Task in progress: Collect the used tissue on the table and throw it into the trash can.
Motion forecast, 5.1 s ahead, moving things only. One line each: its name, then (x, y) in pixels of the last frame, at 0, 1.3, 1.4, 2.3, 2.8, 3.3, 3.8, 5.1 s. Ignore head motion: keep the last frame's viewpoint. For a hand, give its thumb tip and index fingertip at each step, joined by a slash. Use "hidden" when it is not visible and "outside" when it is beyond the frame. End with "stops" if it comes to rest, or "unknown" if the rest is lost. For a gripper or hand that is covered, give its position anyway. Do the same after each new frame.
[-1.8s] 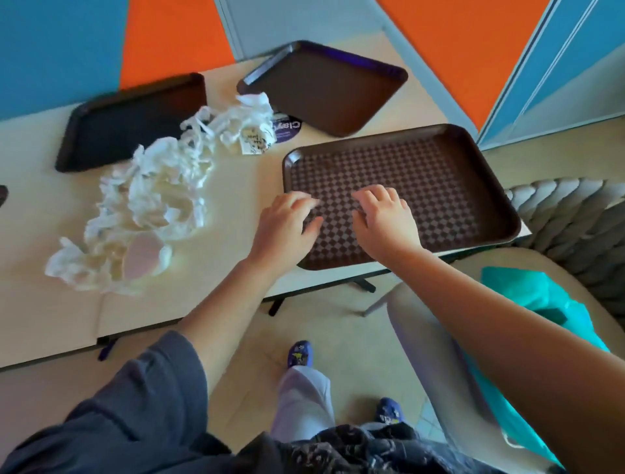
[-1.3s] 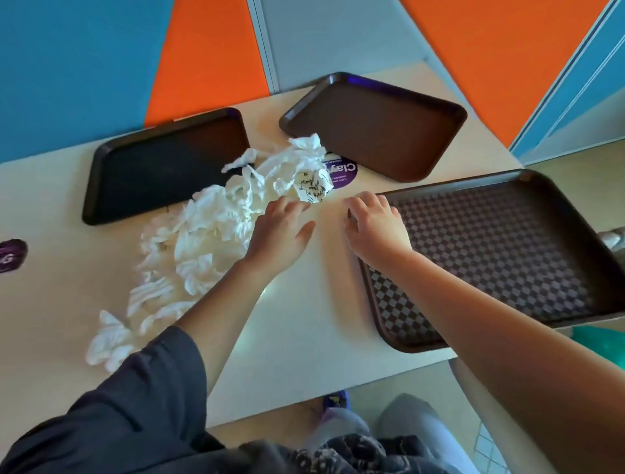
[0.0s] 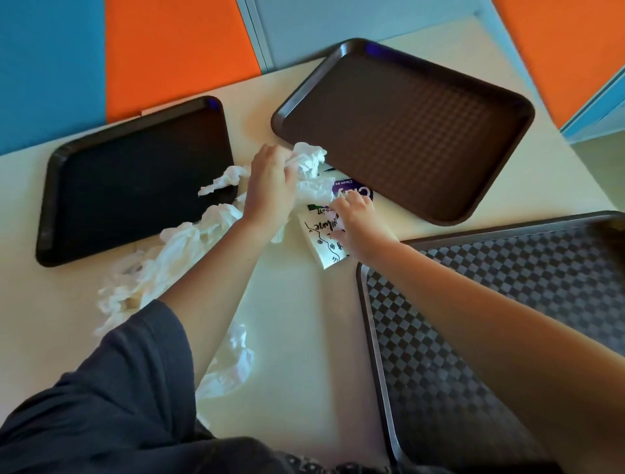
paper cup with black lettering: (326, 235) (551, 447) outside outside outside hidden hidden hidden
crumpled white tissue: (304, 160) (502, 403) (565, 439) outside hidden hidden hidden hidden
left hand: (289, 161)/(290, 161) (536, 426)/(527, 358) (605, 465)/(606, 404) outside outside outside outside (281, 242)/(285, 217)
right hand: (332, 230)/(334, 205) (579, 440)/(589, 395) outside outside outside outside outside (303, 222)/(292, 205)

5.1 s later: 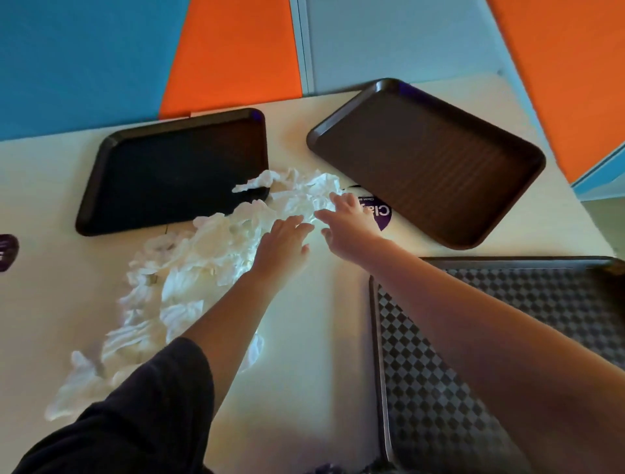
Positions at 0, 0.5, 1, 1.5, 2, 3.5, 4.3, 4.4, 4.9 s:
small white tissue scrap: hidden (316, 249) (315, 281) (399, 366) outside hidden hidden hidden hidden
thin white tissue piece: hidden (329, 209) (354, 293) hidden hidden hidden hidden hidden hidden
left hand: (304, 241)/(310, 220) (304, 260)/(310, 246) (295, 282)/(311, 279) (395, 374)/(390, 363) outside outside (310, 310)/(320, 282) (308, 293)/(318, 264) (303, 215)/(313, 197)
right hand: (326, 226)/(318, 210) (339, 209)/(331, 200) (350, 255)/(352, 252) (436, 361)/(442, 352) outside outside (359, 305)/(352, 270) (357, 286)/(351, 254) (347, 217)/(337, 189)

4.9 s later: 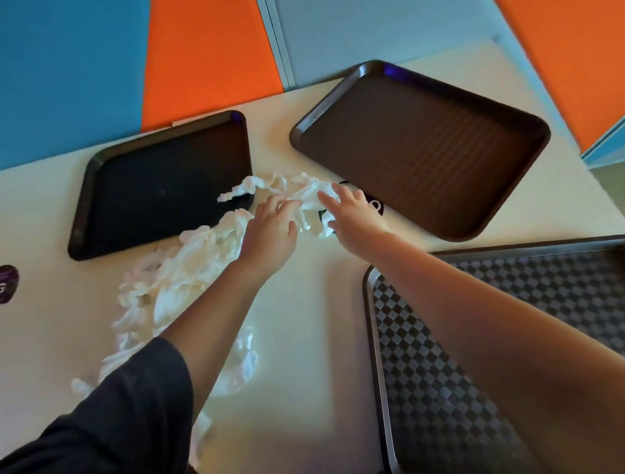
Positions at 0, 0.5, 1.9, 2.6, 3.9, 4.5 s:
long twisted white tissue: (293, 190) (316, 202) (332, 278) (405, 394) outside outside
left hand: (287, 220)/(297, 200) (317, 192)/(323, 173) (330, 335)/(304, 298) (380, 388)/(391, 362) outside outside
right hand: (335, 217)/(322, 189) (354, 225)/(337, 214) (362, 317)/(375, 303) (485, 430)/(484, 444) outside outside

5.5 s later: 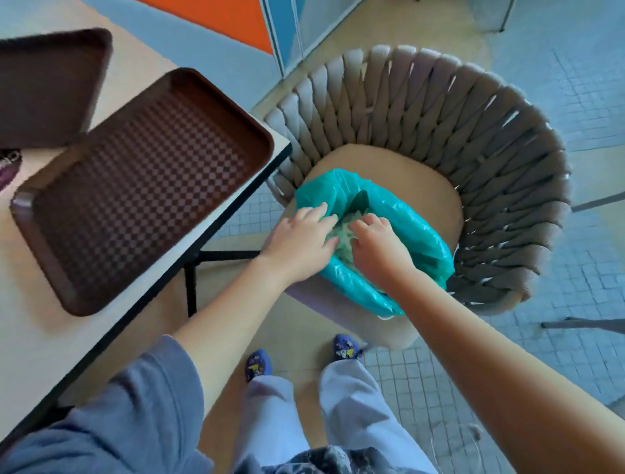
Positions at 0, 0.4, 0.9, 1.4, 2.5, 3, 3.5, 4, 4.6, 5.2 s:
white paper cup: hidden outside outside hidden outside outside (95, 241) (343, 211) (362, 253) (372, 243)
white tissue strip: hidden hidden outside outside outside outside (166, 277) (392, 246) hidden hidden
left hand: (337, 234)/(336, 209) (161, 238)/(151, 208) outside outside outside outside (30, 264)/(35, 241) (328, 211)/(328, 199) (348, 262)/(355, 267) (232, 231)/(245, 214)
right hand: (360, 240)/(354, 229) (190, 236)/(186, 202) outside outside outside outside (189, 237)/(181, 228) (405, 250)/(390, 225) (393, 277)/(389, 274) (292, 230)/(285, 212)

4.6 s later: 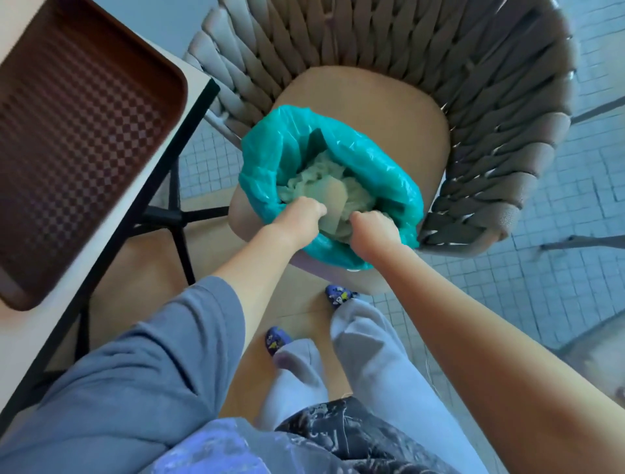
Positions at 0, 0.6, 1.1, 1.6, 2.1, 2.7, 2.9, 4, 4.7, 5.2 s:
crumpled white tissue piece: outside outside outside outside outside outside outside outside (293, 173) hidden
small white tissue wad: hidden hidden outside outside outside outside outside (71, 260) (328, 197) hidden
left hand: (309, 218)/(318, 222) (137, 209)/(152, 186) outside outside outside outside outside outside (278, 189)/(290, 177) (305, 208)/(317, 200)
right hand: (359, 228)/(356, 225) (219, 196)/(210, 175) outside outside outside outside outside (66, 283)/(44, 280) (337, 211)/(326, 204) (352, 225)/(352, 223)

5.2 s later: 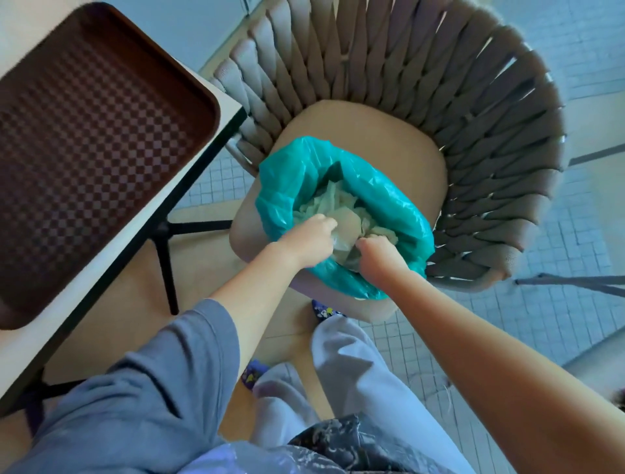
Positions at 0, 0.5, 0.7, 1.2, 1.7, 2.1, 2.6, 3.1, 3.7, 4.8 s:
crumpled white tissue ball: outside outside outside outside outside outside outside outside outside (286, 209)
wrinkled white tissue strip: outside outside outside outside outside outside outside outside outside (336, 251)
left hand: (322, 236)/(331, 229) (212, 225)/(224, 206) (72, 285)/(82, 262) outside outside outside outside outside outside (292, 219)/(283, 186)
right hand: (364, 256)/(362, 253) (270, 227)/(267, 213) (150, 254)/(140, 234) outside outside outside outside outside outside (347, 225)/(343, 227)

